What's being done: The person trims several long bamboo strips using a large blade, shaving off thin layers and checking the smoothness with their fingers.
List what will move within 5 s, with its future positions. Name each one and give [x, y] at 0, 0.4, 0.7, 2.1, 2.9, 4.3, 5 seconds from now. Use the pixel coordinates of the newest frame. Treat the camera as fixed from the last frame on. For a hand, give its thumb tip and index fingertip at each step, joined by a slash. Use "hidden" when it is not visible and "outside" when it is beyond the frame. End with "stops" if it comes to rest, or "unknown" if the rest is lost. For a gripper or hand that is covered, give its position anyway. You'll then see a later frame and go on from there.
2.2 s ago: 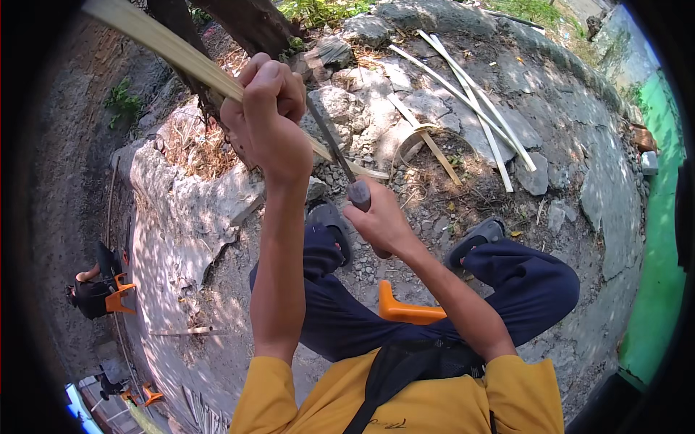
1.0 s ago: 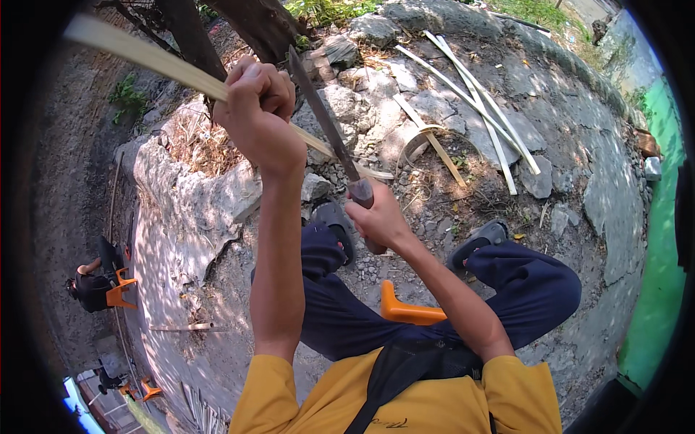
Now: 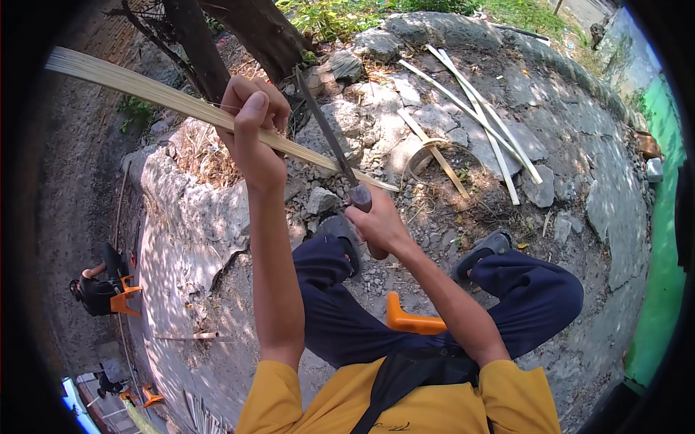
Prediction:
long bamboo strip: [226, 120] [228, 100] [225, 99] [223, 122] [211, 132] [283, 152] [280, 155]
large knife with dark handle: [341, 159] [358, 136] [342, 158] [352, 163] [345, 156] [352, 174] [336, 168]
left hand: [247, 90]/[250, 114] [258, 73]/[263, 109] [245, 84]/[247, 115] [253, 88]/[253, 121] [239, 98]/[243, 129] [235, 107]/[239, 134] [241, 107]/[244, 135]
right hand: [349, 206]/[354, 202] [360, 195]/[364, 190] [353, 206]/[361, 197] [360, 210]/[364, 204] [353, 206]/[362, 200] [358, 214]/[362, 209] [350, 212]/[354, 206]

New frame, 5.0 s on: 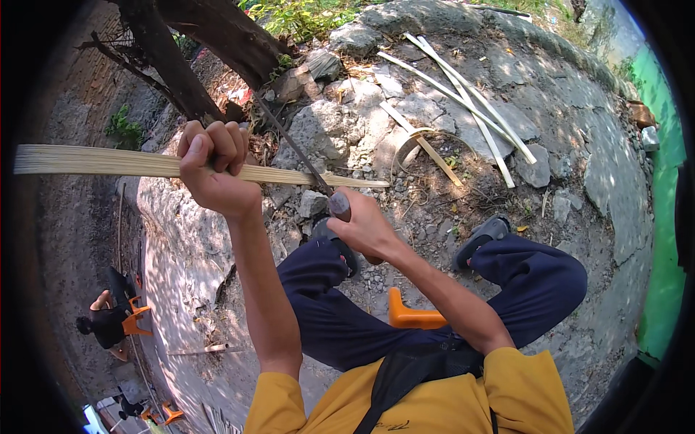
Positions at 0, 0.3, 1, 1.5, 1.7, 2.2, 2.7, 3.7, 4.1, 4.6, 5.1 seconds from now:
large knife with dark handle: [314, 171] [327, 175] [331, 172] [327, 172] [313, 176] [302, 174] [303, 174] [315, 174] [339, 177] [358, 184] [368, 185]
left hand: [198, 132]/[208, 158] [204, 124]/[212, 154] [209, 124]/[216, 150] [193, 131]/[200, 154] [194, 133]/[204, 159] [185, 137]/[197, 162] [181, 133]/[192, 158] stops
right hand: [333, 215]/[338, 208] [341, 216]/[347, 211] [342, 216]/[346, 206] [340, 215]/[345, 202] [330, 221]/[334, 205] [324, 221]/[328, 210] [324, 219]/[330, 208] [332, 220]/[335, 209] [347, 214]/[355, 207] [358, 213]/[364, 206] [369, 215]/[373, 210]

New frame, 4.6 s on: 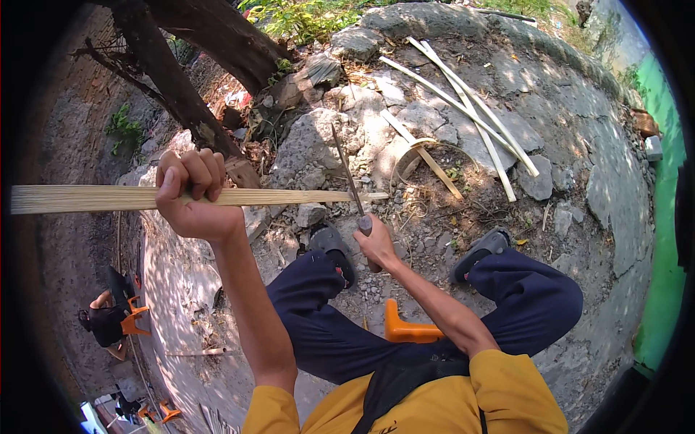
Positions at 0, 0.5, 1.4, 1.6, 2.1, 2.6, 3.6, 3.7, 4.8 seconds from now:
long bamboo strip: [228, 196] [225, 195] [215, 202] [217, 202] [219, 195] [221, 195] [201, 194] [203, 196] [152, 119]
large knife with dark handle: [356, 197] [367, 198] [357, 200] [376, 200] [378, 199] [370, 199] [377, 202] [376, 199] [313, 133]
right hand: [356, 228]/[362, 220] [367, 229]/[371, 223] [363, 230]/[367, 223] [378, 227]/[383, 222] [380, 224]/[385, 221] [371, 225]/[376, 220] [379, 223]/[384, 221] [379, 223]/[384, 220] [316, 160]/[323, 160]

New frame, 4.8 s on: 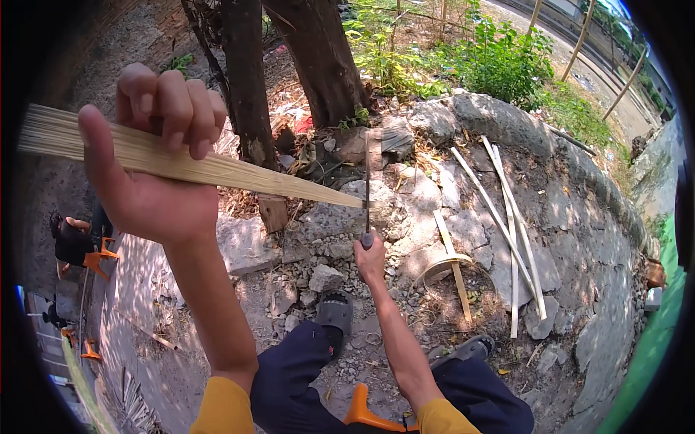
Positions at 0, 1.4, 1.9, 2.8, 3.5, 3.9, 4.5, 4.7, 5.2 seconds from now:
long bamboo strip: [223, 171] [242, 167] [310, 179] [287, 169] [292, 169] [293, 169] [286, 164] [281, 169] [264, 168]
large knife with dark handle: [367, 208] [376, 195] [390, 196] [365, 206] [369, 209] [348, 198] [372, 211] [361, 209] [364, 209]
left hand: [88, 101]/[150, 114] [291, 130]/[289, 171] [267, 133]/[270, 168] [222, 113]/[230, 150] [229, 114]/[236, 149] [222, 107]/[226, 145] [216, 107]/[217, 140] [216, 110]/[217, 143] [195, 113]/[200, 141]
right hand: [358, 236]/[365, 239] [360, 236]/[364, 234] [374, 229]/[377, 231] [357, 233]/[363, 231] [358, 233]/[364, 231] [349, 232]/[357, 231] [358, 234]/[364, 231] [351, 232]/[355, 230] [359, 235]/[365, 233]

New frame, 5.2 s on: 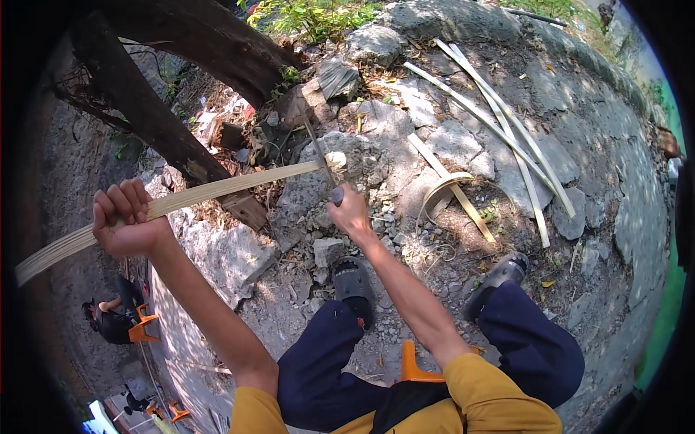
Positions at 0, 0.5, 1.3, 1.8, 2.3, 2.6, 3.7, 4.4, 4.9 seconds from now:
long bamboo strip: [179, 200] [179, 200] [179, 201] [171, 206] [171, 203] [168, 201] [175, 202] [168, 202] [142, 160]
large knife with dark handle: [327, 169] [334, 170] [289, 168] [314, 169] [328, 168] [349, 168] [357, 183] [358, 186] [354, 161]
right hand: [333, 198]/[340, 193] [338, 200]/[344, 193] [304, 200]/[310, 192] [320, 195]/[326, 189] [332, 197]/[338, 194] [348, 195]/[354, 192] [357, 213]/[362, 209] [356, 219]/[360, 218] [352, 192]/[358, 196]

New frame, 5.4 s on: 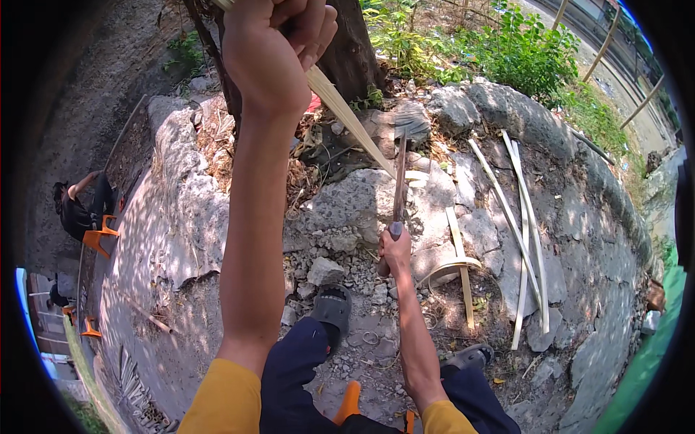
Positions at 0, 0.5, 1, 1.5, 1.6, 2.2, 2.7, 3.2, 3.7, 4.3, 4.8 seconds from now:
long bamboo strip: [317, 80] [341, 79] [348, 89] [356, 88] [346, 89] [319, 87] [274, 86] [313, 105] [305, 112] [307, 118] [325, 126]
large knife with dark handle: [399, 201] [402, 196] [394, 189] [404, 189] [400, 187] [400, 186] [394, 188] [395, 202] [393, 201] [389, 204] [401, 198]
left hand: outside/[277, 32] outside/[315, 9] outside/[346, 7] outside/[330, 5] outside/[326, 9] outside/[280, 20] outside/[233, 40] [278, 6]/[269, 51] [271, 6]/[261, 59] [251, 11]/[259, 62] outside/[274, 51]
right hand: [384, 229]/[387, 232] [389, 220]/[394, 223] [399, 201]/[394, 224] [399, 199]/[393, 218] [400, 200]/[392, 218] [389, 206]/[390, 215] [387, 211]/[388, 218] [384, 223]/[385, 231] [382, 224]/[385, 231] [384, 224]/[387, 234] [388, 219]/[392, 227]

